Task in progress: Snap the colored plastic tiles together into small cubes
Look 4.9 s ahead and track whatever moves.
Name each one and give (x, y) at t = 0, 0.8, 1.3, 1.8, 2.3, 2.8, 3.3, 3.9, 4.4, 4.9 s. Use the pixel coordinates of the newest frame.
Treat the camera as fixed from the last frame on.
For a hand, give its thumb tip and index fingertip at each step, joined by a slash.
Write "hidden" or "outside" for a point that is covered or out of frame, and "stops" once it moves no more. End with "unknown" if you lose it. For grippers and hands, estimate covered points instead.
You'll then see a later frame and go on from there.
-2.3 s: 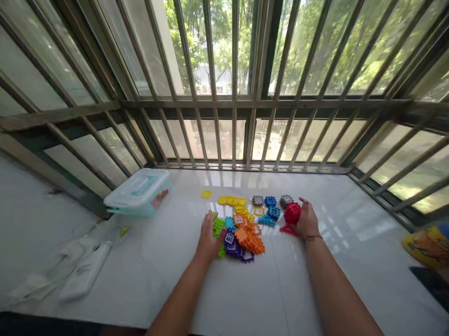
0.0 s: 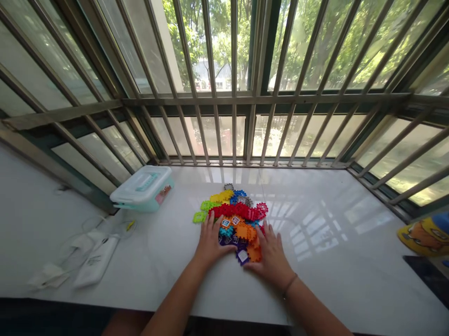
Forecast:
pile of colored plastic tiles: (233, 224) (232, 214) (228, 215) (230, 215) (230, 216) (230, 215) (232, 220) (230, 222) (230, 227) (231, 227)
left hand: (234, 246)/(222, 216) (235, 242)/(228, 213) (217, 218)/(210, 209) (238, 224)/(216, 204) (237, 221)/(215, 200) (229, 237)/(213, 209) (201, 186)/(200, 187) (213, 184)/(212, 182) (223, 176)/(225, 176) (223, 174)/(226, 176)
right hand: (245, 265)/(255, 227) (235, 209)/(238, 204) (245, 179)/(243, 186) (226, 183)/(234, 190) (219, 198)/(223, 198) (242, 209)/(241, 206) (252, 193)/(258, 193) (237, 179)/(240, 178) (225, 175)/(226, 175) (223, 174)/(222, 183)

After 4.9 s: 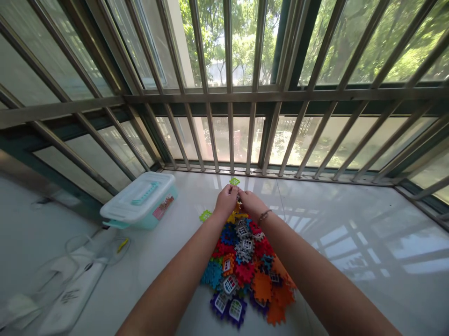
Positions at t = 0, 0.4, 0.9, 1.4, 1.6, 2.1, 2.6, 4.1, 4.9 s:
pile of colored plastic tiles: (244, 261) (242, 259) (244, 270) (244, 280) (244, 285) (243, 271) (235, 250) (229, 236) (218, 242)
left hand: (235, 188)/(238, 190) (218, 222)/(212, 218) (230, 215)/(227, 213) (224, 220)/(230, 214) (233, 254)/(230, 238) (211, 306)/(186, 270) (218, 296)/(211, 246) (234, 288)/(213, 247) (231, 279)/(205, 244)
right hand: (236, 188)/(233, 198) (259, 212)/(261, 211) (239, 208)/(240, 215) (241, 213)/(232, 211) (246, 239)/(238, 231) (286, 296)/(293, 261) (244, 294)/(252, 248) (241, 194)/(244, 188) (225, 205)/(223, 207)

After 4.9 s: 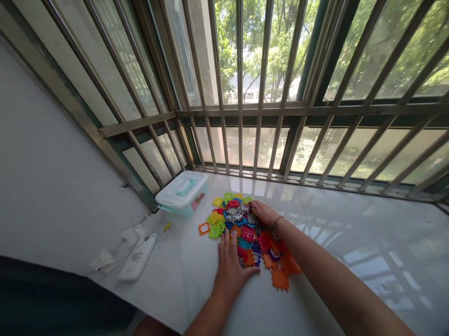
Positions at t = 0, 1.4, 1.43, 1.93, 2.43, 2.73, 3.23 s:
pile of colored plastic tiles: (244, 233) (227, 228) (226, 228) (217, 231) (214, 228) (208, 228) (213, 226)
left hand: (255, 267)/(234, 232) (262, 248)/(263, 234) (260, 248)/(262, 235) (277, 239)/(277, 225) (269, 220)/(265, 212) (260, 222)/(259, 213) (233, 267)/(236, 252)
right hand: (251, 203)/(247, 205) outside outside outside outside outside outside

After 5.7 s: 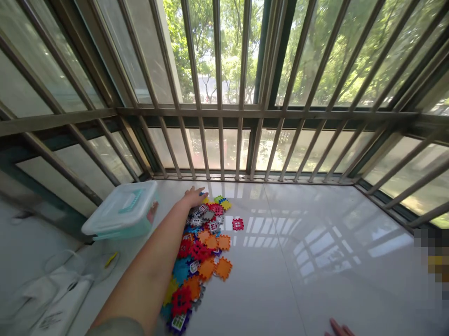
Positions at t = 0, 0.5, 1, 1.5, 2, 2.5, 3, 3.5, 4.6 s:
pile of colored plastic tiles: (194, 250) (193, 251) (188, 248) (186, 248) (188, 256) stops
orange plastic tile: (224, 269) (224, 269) (224, 269) (224, 269) (224, 269) (224, 269) (232, 272) (255, 228) (250, 222)
left hand: (207, 193)/(204, 190) (223, 199)/(218, 192) (239, 222)/(238, 212) (239, 233)/(242, 227) outside (139, 269)/(141, 277) (141, 262)/(140, 274) (142, 258)/(141, 271) (141, 259)/(140, 270)

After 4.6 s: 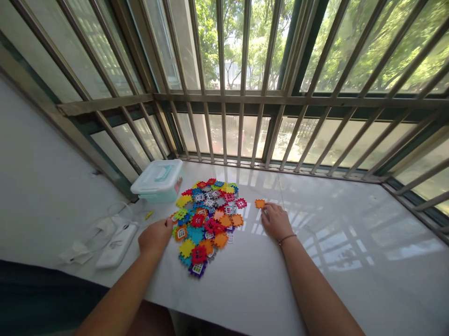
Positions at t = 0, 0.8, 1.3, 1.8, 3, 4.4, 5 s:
orange plastic tile: (237, 220) (237, 220) (237, 220) (245, 222) (257, 215) (260, 203) (261, 203)
right hand: (264, 214)/(262, 209) (262, 215)/(261, 207) (255, 221)/(250, 215) (244, 228)/(247, 230) (262, 220)/(259, 215) (257, 204)/(265, 199) (257, 205)/(264, 198)

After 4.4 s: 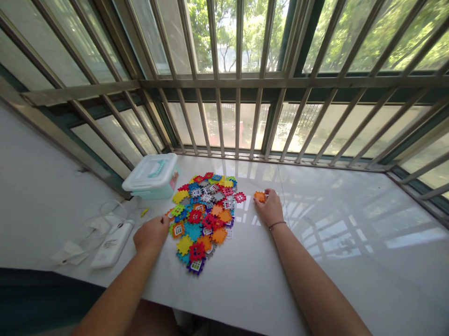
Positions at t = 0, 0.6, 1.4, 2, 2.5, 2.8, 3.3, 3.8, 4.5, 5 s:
right hand: (256, 198)/(264, 192) (257, 199)/(264, 191) (255, 200)/(262, 194) (256, 200)/(262, 194) (258, 200)/(264, 193) (258, 199)/(265, 194) (258, 200)/(265, 194) (253, 204)/(258, 196) (255, 208)/(257, 198) (256, 207)/(258, 197)

